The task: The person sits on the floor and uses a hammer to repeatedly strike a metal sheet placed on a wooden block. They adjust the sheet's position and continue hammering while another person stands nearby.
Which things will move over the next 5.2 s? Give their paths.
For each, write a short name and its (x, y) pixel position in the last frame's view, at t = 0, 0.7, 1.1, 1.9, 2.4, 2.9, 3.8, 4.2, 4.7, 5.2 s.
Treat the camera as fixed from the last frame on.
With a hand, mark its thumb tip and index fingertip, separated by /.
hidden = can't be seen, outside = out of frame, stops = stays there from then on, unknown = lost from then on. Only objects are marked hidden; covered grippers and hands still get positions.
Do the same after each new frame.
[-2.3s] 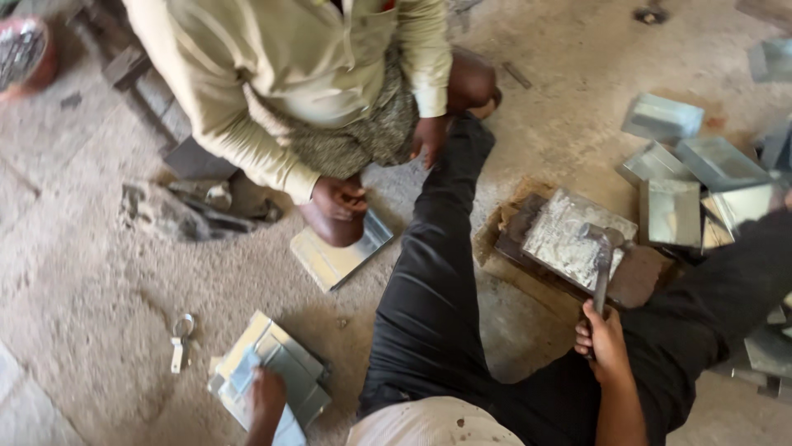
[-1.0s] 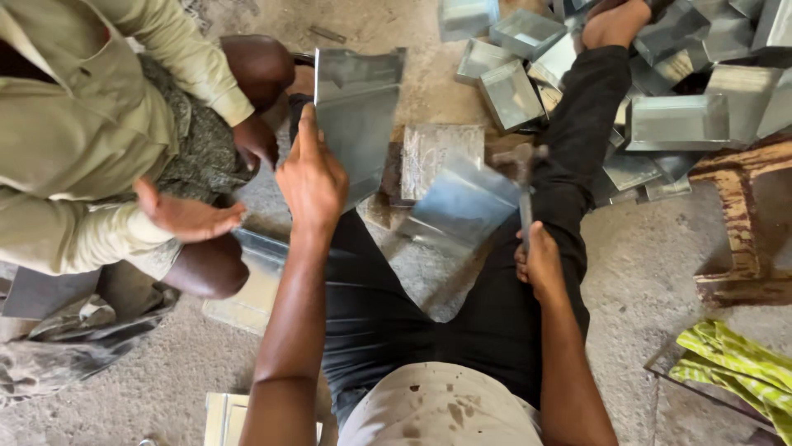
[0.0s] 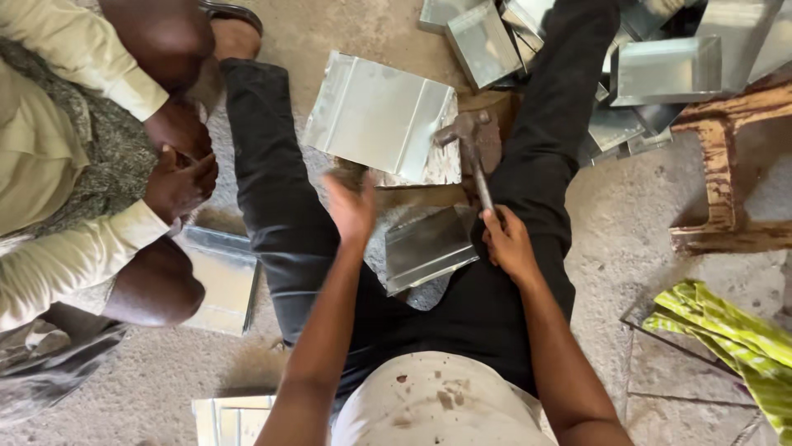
hammer: (476, 171) (501, 172) (496, 169) (489, 170) (500, 157) (438, 197) (436, 175) (716, 297) (625, 81) (461, 164)
creased metal sheet: (379, 116) (379, 116) (379, 116) (379, 116) (364, 90) (365, 90) (384, 72) (388, 86) (385, 81) (383, 89)
creased metal sheet: (429, 250) (389, 256) (176, 445) (242, 425) stops
left hand: (379, 183)/(351, 179) (340, 283)/(342, 253) (188, 138)/(239, 151) (311, 217)/(290, 206) (347, 110)/(319, 112) (358, 101)/(323, 110) (378, 88)/(348, 94) (379, 90)/(355, 94) (376, 91)/(351, 94) (375, 94)/(344, 97)
right hand: (487, 214)/(482, 220) (504, 207)/(496, 215) (502, 208)/(497, 217) (494, 215)/(487, 222) (487, 211)/(485, 210) (447, 227)/(445, 226) (457, 210)/(454, 224) (703, 318)/(650, 246) (575, 202)/(560, 214) (478, 199)/(475, 210)

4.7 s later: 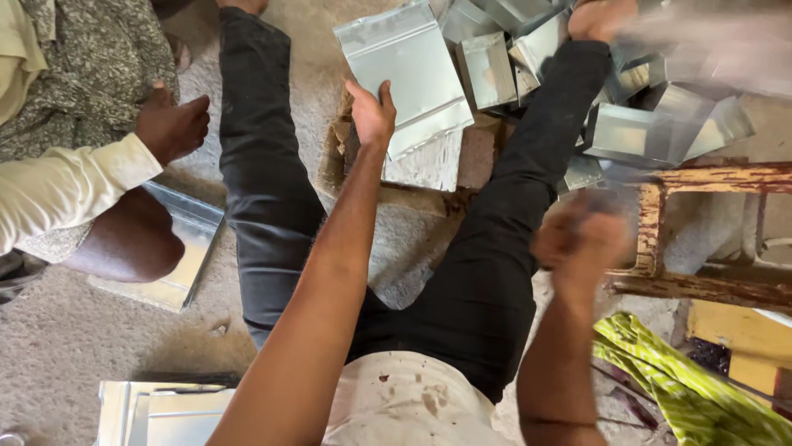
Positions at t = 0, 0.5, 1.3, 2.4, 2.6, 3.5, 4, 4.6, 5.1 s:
hammer: (656, 124) (468, 170) (557, 133) (482, 162) (552, 145) (537, 153) (477, 160) (460, 168) (589, 188)
creased metal sheet: (403, 74) (399, 81) (396, 88) (395, 89) (395, 96) (397, 92) (375, 87) (403, 78) (405, 80)
left hand: (386, 82)/(358, 79) (383, 84)/(350, 80) (374, 96)/(346, 90) (372, 98)/(344, 94) (371, 99)/(345, 102) (367, 101)/(340, 100) (354, 93)/(327, 100) (375, 85)/(350, 90) (379, 88)/(355, 91)
right hand: (597, 219)/(571, 228) (480, 205)/(471, 216) (544, 201)/(527, 212) (492, 195)/(482, 205) (540, 207)/(519, 214) (516, 197)/(507, 194) (485, 183)/(479, 189) (482, 202)/(480, 206) (520, 220)/(513, 209)

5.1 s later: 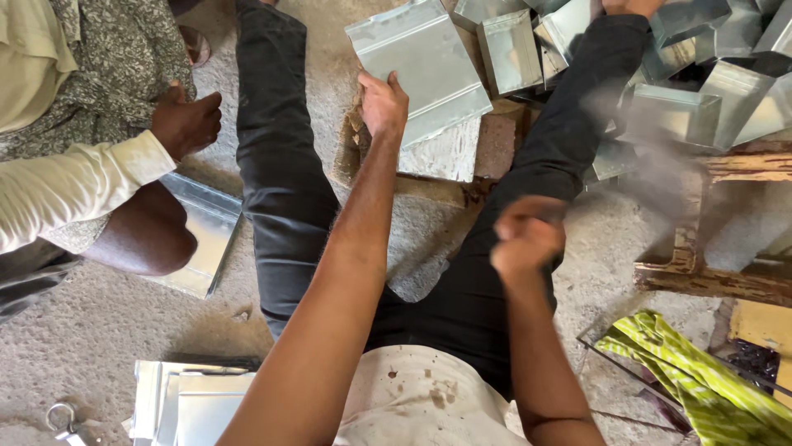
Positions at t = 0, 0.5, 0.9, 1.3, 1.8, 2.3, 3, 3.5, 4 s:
hammer: (606, 188) (712, 253) (495, 141) (494, 177) (589, 200) (483, 177) (481, 157) (467, 167) (477, 176)
creased metal sheet: (418, 68) (420, 66) (418, 64) (420, 67) (427, 70) (427, 66) (420, 74) (414, 70) (392, 87)
left hand: (394, 75)/(369, 78) (397, 72)/(374, 75) (393, 69)/(372, 76) (396, 71)/(373, 75) (401, 70)/(381, 76) (400, 72)/(381, 78) (393, 76)/(368, 76) (390, 80)/(365, 81) (367, 99)/(338, 95)
right hand: (530, 219)/(524, 207) (630, 255)/(610, 227) (503, 208)/(492, 216) (480, 217)/(484, 221) (514, 240)/(508, 229) (471, 219)/(472, 217) (486, 204)/(476, 210) (471, 222)/(463, 231) (477, 213)/(467, 225)

